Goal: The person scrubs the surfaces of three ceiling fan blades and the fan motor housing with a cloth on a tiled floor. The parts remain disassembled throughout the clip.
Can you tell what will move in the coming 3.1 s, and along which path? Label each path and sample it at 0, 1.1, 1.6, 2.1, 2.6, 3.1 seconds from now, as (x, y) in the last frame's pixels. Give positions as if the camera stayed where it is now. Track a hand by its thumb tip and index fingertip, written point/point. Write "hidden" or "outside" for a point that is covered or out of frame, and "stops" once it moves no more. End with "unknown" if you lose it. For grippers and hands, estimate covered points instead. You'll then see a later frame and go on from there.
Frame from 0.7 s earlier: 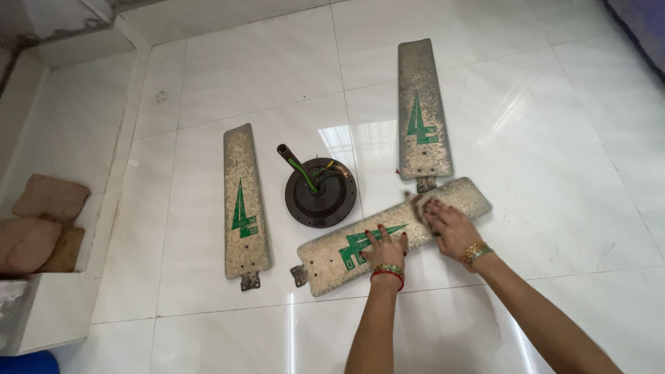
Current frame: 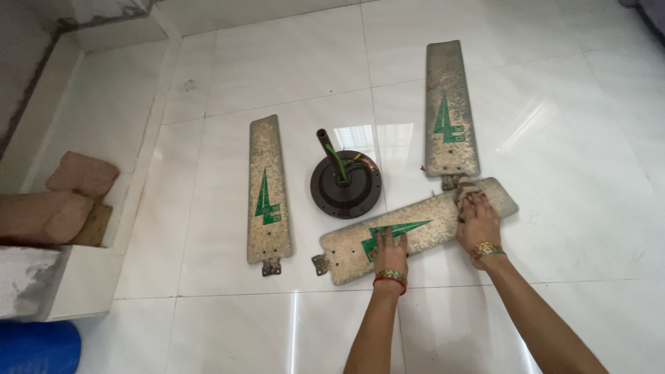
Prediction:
brownish cleaning cloth: (469, 193) (340, 248) (341, 238) (375, 231) (358, 245) (371, 237)
left hand: (399, 253)/(402, 232) (328, 273)/(308, 244) (331, 275)/(322, 243) (330, 281)/(335, 249) (334, 278)/(333, 250) (357, 266)/(347, 244)
right hand: (464, 223)/(466, 200) (359, 267)/(349, 249) (349, 262)/(340, 241) (378, 257)/(372, 237) (372, 271)/(358, 251) (385, 271)/(377, 247)

